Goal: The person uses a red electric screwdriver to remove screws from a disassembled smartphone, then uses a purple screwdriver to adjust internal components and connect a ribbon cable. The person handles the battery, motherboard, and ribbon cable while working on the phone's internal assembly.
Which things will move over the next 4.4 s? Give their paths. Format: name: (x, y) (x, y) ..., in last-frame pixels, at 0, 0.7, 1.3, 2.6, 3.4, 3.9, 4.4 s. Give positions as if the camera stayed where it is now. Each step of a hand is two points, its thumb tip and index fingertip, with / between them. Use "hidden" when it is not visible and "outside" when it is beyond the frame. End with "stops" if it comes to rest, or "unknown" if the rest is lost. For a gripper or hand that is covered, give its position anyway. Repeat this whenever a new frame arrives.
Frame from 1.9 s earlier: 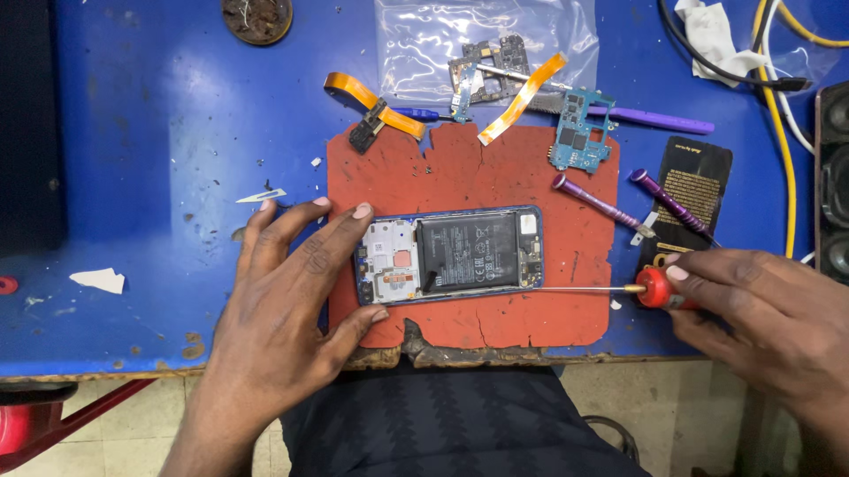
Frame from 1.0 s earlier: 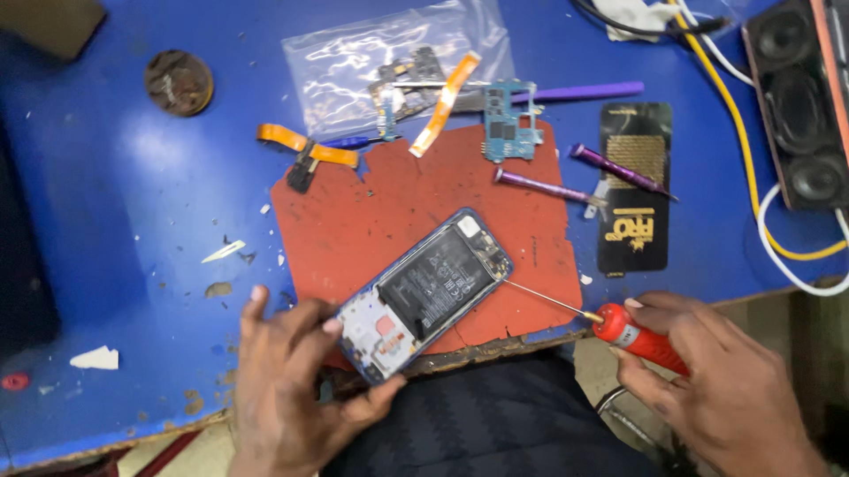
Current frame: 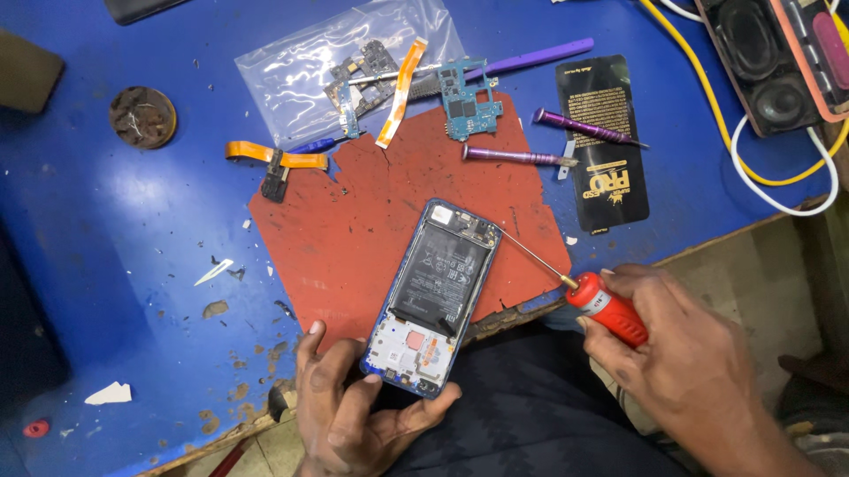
disassembled blue smartphone: (432, 298) (426, 295) (425, 294) (420, 301) (386, 277) (372, 274) (368, 275)
red electric screwdriver: (594, 298) (588, 285) (568, 275) (548, 251) (555, 235) (562, 201) (554, 192)
left hand: (456, 390)/(371, 383) (440, 381)/(361, 374) (440, 384)/(359, 374) (434, 383)/(350, 372) (361, 350)/(287, 315) (332, 343)/(272, 291) (326, 343)/(270, 287)
right hand: (584, 326)/(613, 280) (583, 316)/(608, 265) (569, 306)/(585, 254) (548, 281)/(564, 238) (560, 269)/(568, 219) (589, 223)/(579, 182) (587, 211)/(572, 171)

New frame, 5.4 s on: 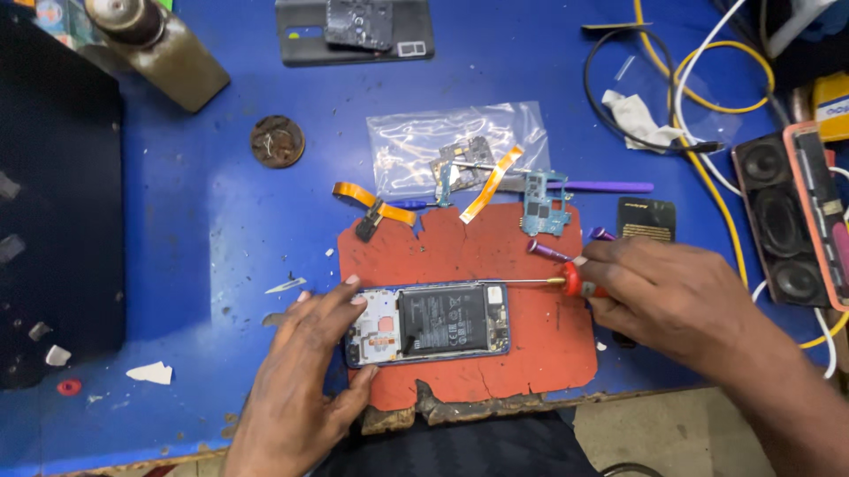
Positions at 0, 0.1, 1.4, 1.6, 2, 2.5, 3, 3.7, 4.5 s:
red electric screwdriver: (573, 281) (571, 280) (560, 282) (559, 283) (552, 286) (546, 289) (542, 289) (545, 291) (547, 306)
right hand: (588, 301)/(584, 266) (585, 299)/(585, 267) (583, 305)/(576, 266) (584, 307)/(576, 264) (572, 311)/(569, 268) (565, 314)/(560, 275) (560, 316)/(554, 274) (563, 318)/(559, 274) (556, 332)/(559, 290)

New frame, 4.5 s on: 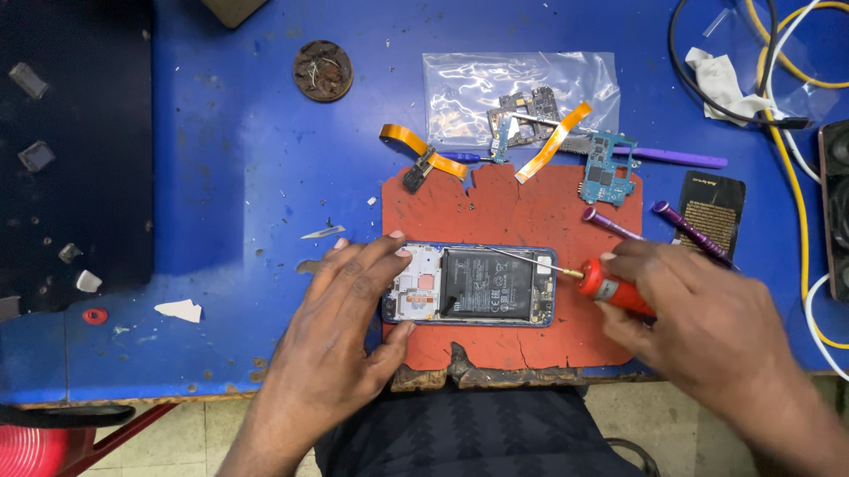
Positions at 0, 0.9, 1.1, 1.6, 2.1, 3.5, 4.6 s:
red electric screwdriver: (597, 281) (573, 300) (567, 301) (580, 300) (589, 314) (583, 277) (649, 275)
right hand: (602, 308)/(615, 265) (573, 323)/(594, 283) (570, 324)/(590, 283) (576, 323)/(604, 282) (586, 339)/(614, 292) (596, 302)/(599, 263) (662, 294)/(658, 253)

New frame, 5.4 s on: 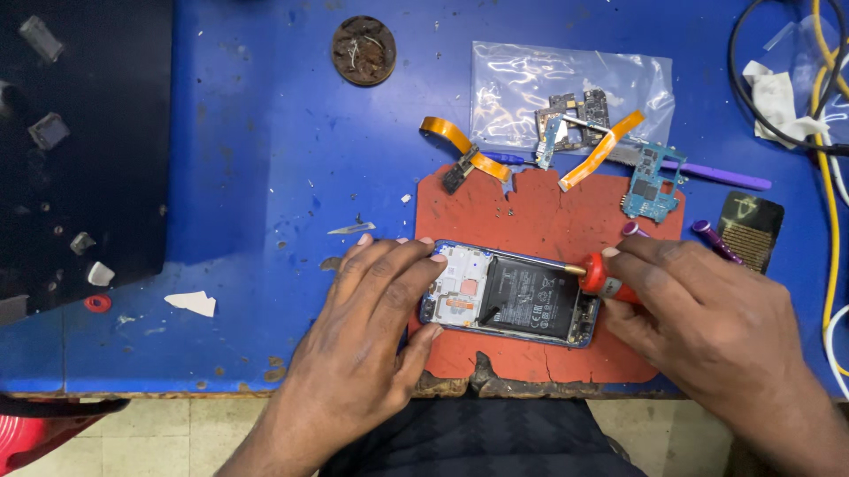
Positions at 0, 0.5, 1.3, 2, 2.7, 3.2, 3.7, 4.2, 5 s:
disassembled blue smartphone: (512, 293) (507, 293) (483, 311) (473, 338) (474, 336) (479, 338) (476, 338) stops
red electric screwdriver: (597, 276) (575, 258) (537, 164) (551, 186) (553, 184) (548, 191) (539, 197) (534, 199) (516, 215)
left hand: (433, 331)/(436, 257) (433, 331)/(432, 253) (407, 316)/(401, 220) (424, 321)/(430, 208) (421, 314)/(424, 207) (407, 311)/(430, 211) (414, 312)/(429, 215) (422, 314)/(428, 216) (413, 311)/(426, 215)
right hand: (610, 300)/(615, 259) (596, 280)/(590, 240) (574, 176)/(534, 142) (588, 199)/(555, 166) (589, 197)/(556, 165) (586, 206)/(547, 175) (573, 204)/(539, 178) (572, 209)/(533, 181) (550, 229)/(518, 198)

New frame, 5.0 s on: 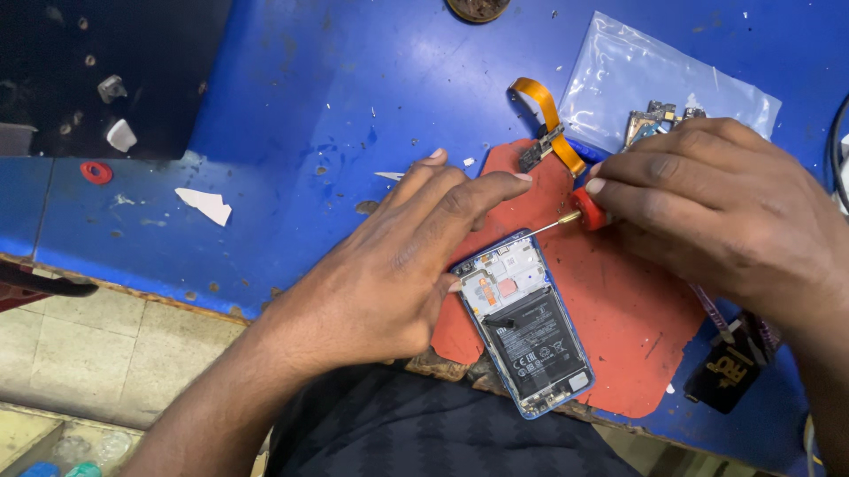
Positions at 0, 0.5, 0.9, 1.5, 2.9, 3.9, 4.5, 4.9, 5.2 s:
disassembled blue smartphone: (521, 325) (521, 325) (516, 322) (537, 325) (598, 293) stops
red electric screwdriver: (590, 208) (575, 221) (751, 252) (688, 399) (575, 413) (567, 415) (561, 414) (575, 410) (562, 418)
left hand: (456, 280)/(517, 176) (439, 283)/(518, 177) (430, 303)/(519, 198) (465, 340)/(507, 235) (514, 351)/(515, 284) (509, 352)/(511, 285) (513, 349)/(512, 280) (505, 356)/(521, 281) (487, 342)/(519, 272)
right hand: (619, 233)/(603, 190) (614, 245)/(591, 204) (701, 285)/(719, 229) (655, 405)/(730, 388) (570, 421)/(610, 410) (557, 424)/(599, 409) (556, 424)/(593, 408) (558, 424)/(611, 407) (544, 430)/(597, 411)

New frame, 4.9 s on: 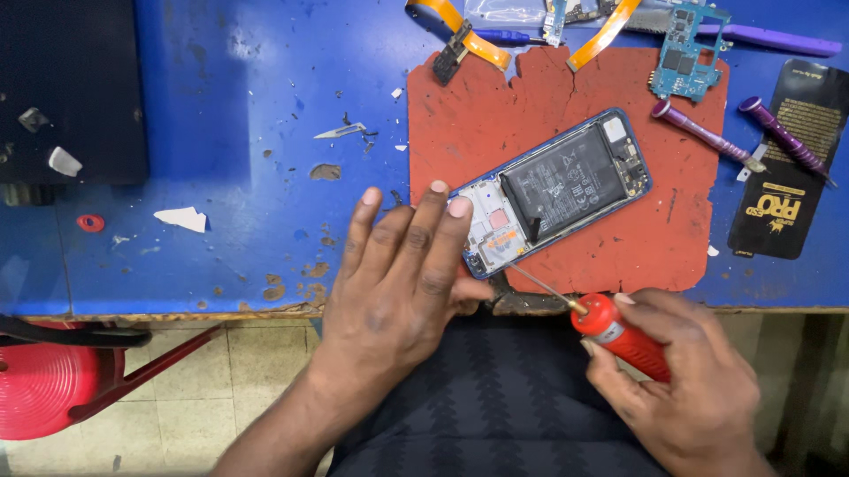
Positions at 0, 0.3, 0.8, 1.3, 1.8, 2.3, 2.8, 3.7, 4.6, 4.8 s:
disassembled blue smartphone: (549, 192) (551, 189) (557, 172) (550, 171) (551, 170) (550, 173) (550, 174) (547, 178) (513, 182) (517, 185)
red electric screwdriver: (600, 321) (590, 333) (583, 341) (584, 347) (583, 349) (582, 351) (577, 348) (557, 332) (674, 263) (672, 253)
left hand: (489, 287)/(456, 205) (473, 281)/(443, 197) (489, 271)/(451, 202) (491, 272)/(444, 204) (491, 272)/(444, 204) (489, 273)/(445, 206) (490, 273)/(446, 209) (486, 280)/(447, 216) (446, 257)/(432, 128) (448, 262)/(437, 128)
right hand: (590, 341)/(634, 305) (579, 352)/(623, 315) (576, 365)/(614, 328) (578, 363)/(617, 336) (575, 364)/(613, 337) (570, 369)/(612, 340) (566, 376)/(608, 341) (549, 361)/(583, 322) (680, 277)/(710, 241) (691, 268)/(705, 233)

